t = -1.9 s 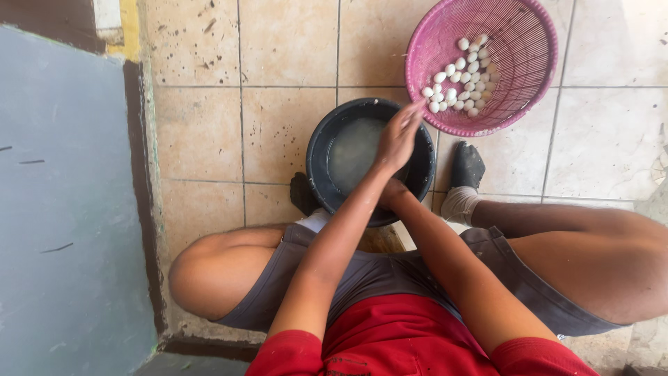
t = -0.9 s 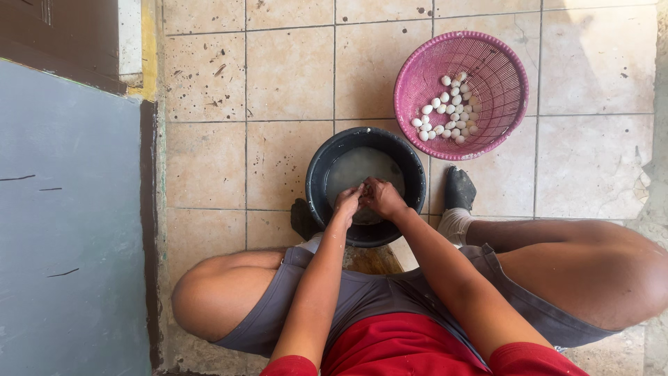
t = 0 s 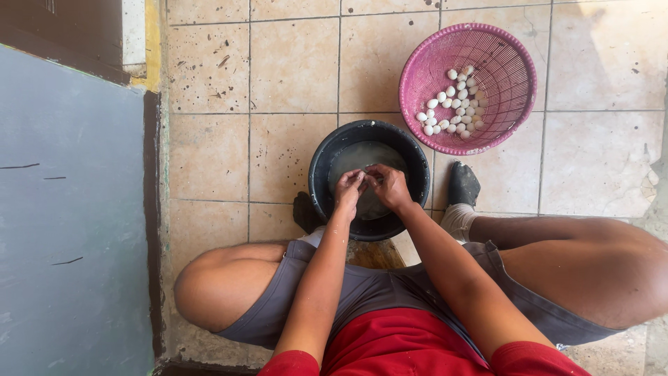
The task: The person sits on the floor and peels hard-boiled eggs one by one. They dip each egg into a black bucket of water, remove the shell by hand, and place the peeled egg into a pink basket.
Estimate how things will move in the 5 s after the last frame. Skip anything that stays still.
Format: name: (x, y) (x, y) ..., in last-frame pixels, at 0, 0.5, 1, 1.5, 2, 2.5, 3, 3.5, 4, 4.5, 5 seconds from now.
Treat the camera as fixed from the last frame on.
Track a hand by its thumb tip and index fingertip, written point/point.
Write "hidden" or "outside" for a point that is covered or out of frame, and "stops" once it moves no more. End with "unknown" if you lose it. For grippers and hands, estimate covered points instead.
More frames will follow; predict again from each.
left hand: (361, 174)/(360, 172) (362, 172)/(362, 169) (360, 176)/(364, 170) (361, 174)/(370, 169) (357, 169)/(355, 162) (357, 167)/(363, 160) (356, 167)/(361, 159) (357, 170)/(357, 158) (365, 172)/(369, 163) (356, 167)/(360, 161) (357, 166)/(360, 160)
right hand: (368, 178)/(368, 169) (369, 176)/(375, 173) (369, 173)/(372, 171) (373, 171)/(374, 173) (366, 175)/(369, 166) (368, 171)/(371, 174) (379, 166)/(379, 170) (378, 168)/(379, 161) (368, 170)/(375, 168) (375, 165)/(372, 167) (364, 171)/(365, 165)

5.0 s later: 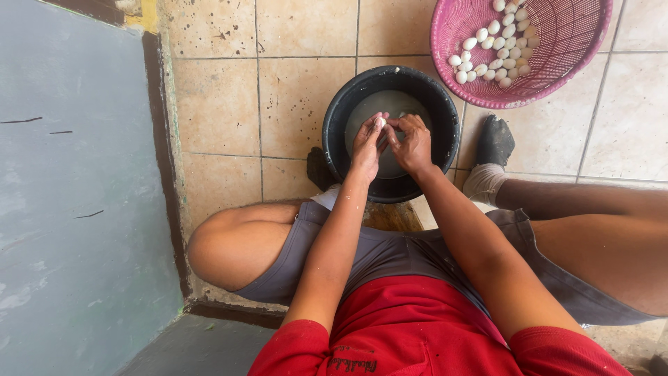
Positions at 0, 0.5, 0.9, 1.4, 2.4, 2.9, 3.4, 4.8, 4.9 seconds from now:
left hand: (378, 122)/(381, 114) (377, 121)/(387, 114) (374, 125)/(377, 110) (360, 111)/(364, 104) (385, 161)/(387, 143) (389, 165)/(393, 159) (412, 120)/(418, 123) (411, 120)/(421, 115) (411, 119)/(423, 114)
right hand: (386, 128)/(387, 122) (392, 127)/(388, 127) (403, 114)/(398, 117) (394, 138)/(394, 121) (409, 171)/(403, 161) (420, 170)/(419, 163) (411, 128)/(414, 115) (420, 113)/(422, 116) (414, 119)/(419, 118)

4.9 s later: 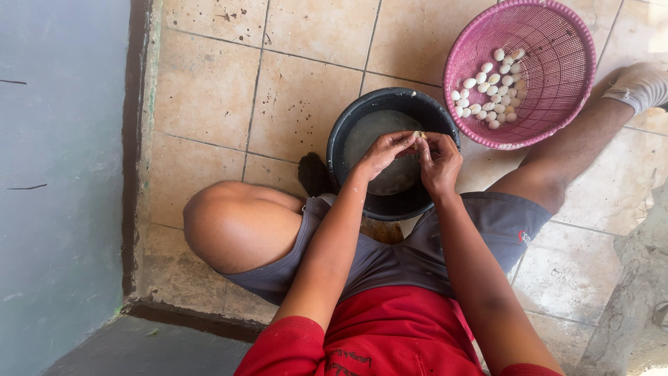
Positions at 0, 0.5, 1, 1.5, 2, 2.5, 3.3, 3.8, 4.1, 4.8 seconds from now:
small boiled egg: (417, 137) (416, 133) (411, 136) (403, 140) (403, 142) (419, 140) (434, 161) hidden hidden hidden
left hand: (411, 138)/(421, 135) (414, 134)/(422, 128) (408, 131)/(419, 127) (402, 129)/(416, 128) (402, 124)/(416, 129) (408, 138)/(415, 139) (445, 144)/(451, 153) (414, 126)/(418, 130) (398, 157)/(391, 153) (397, 157)/(393, 155)
right hand: (420, 139)/(424, 139) (420, 138)/(423, 133) (423, 139)/(427, 134) (402, 150)/(412, 141) (411, 142)/(415, 137) (426, 141)/(424, 141) (389, 198)/(387, 190) (386, 192)/(386, 189) (389, 197)/(389, 188) (395, 189)/(396, 186)

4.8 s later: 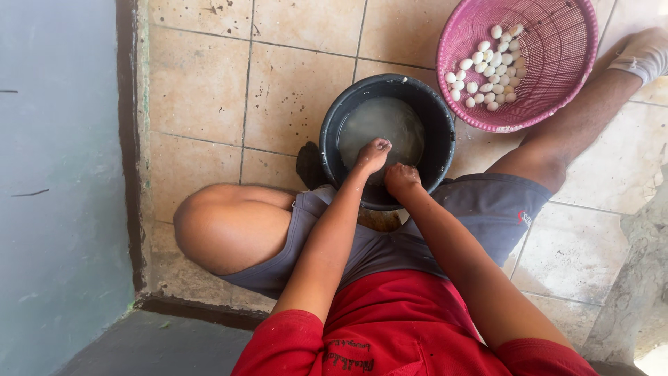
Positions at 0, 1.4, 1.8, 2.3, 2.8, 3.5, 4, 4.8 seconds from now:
left hand: (392, 144)/(389, 143) (396, 137)/(399, 139) (397, 140)/(395, 140) (392, 137)/(396, 136) (397, 132)/(393, 133) (397, 137)/(401, 134) (398, 130)/(402, 122) (403, 134)/(413, 133)
right hand: (392, 177)/(393, 174) (393, 146)/(399, 136) (391, 147)/(397, 136) (396, 147)/(391, 132) (390, 148)/(393, 129) (395, 143)/(395, 130) (398, 133)/(401, 130) (407, 129)/(411, 132)

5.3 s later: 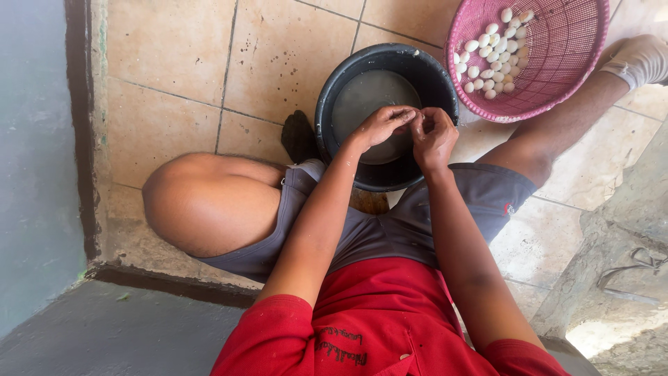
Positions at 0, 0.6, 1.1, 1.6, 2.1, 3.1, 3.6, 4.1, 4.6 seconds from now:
small boiled egg: (414, 114) (405, 110) (406, 108) (403, 111) (411, 95) (418, 103) (400, 87) (413, 100) (415, 101)
left hand: (411, 113)/(419, 117) (404, 113)/(408, 107) (400, 106)/(411, 99) (404, 111)/(413, 100) (412, 98)/(419, 85) (415, 102)/(426, 97) (395, 82)/(407, 79) (411, 102)/(413, 99) (409, 95)/(423, 95)
right hand: (417, 113)/(423, 115) (411, 115)/(416, 116) (427, 110)/(423, 111) (412, 113)/(415, 110) (425, 103)/(421, 108) (432, 103)/(434, 102) (420, 113)/(423, 112) (422, 104)/(426, 100) (426, 106)/(426, 110)

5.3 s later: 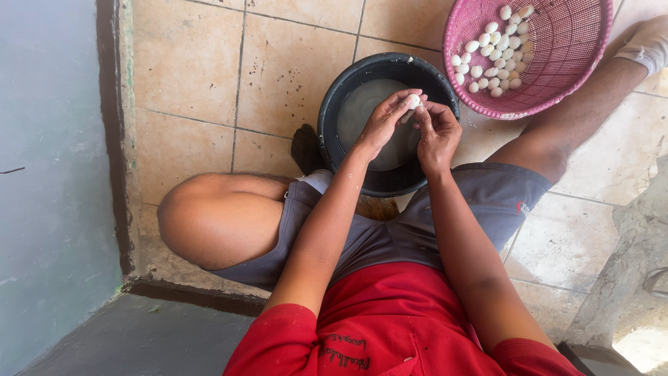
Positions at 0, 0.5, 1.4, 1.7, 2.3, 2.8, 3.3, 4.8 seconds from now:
small boiled egg: (413, 101) (386, 116) (479, 80) stops
left hand: (409, 100)/(419, 93) (386, 109)/(396, 104) (443, 84)/(456, 86) (380, 145)/(378, 136) (373, 167)/(374, 167) (374, 168)/(375, 166) (379, 160)/(380, 159) (419, 112)/(420, 115)
right hand: (419, 107)/(420, 104) (412, 124)/(418, 112) (391, 164)/(392, 147) (396, 158)/(392, 143) (394, 173)/(395, 166) (395, 162)/(397, 161) (391, 156)/(397, 148) (426, 113)/(426, 116)

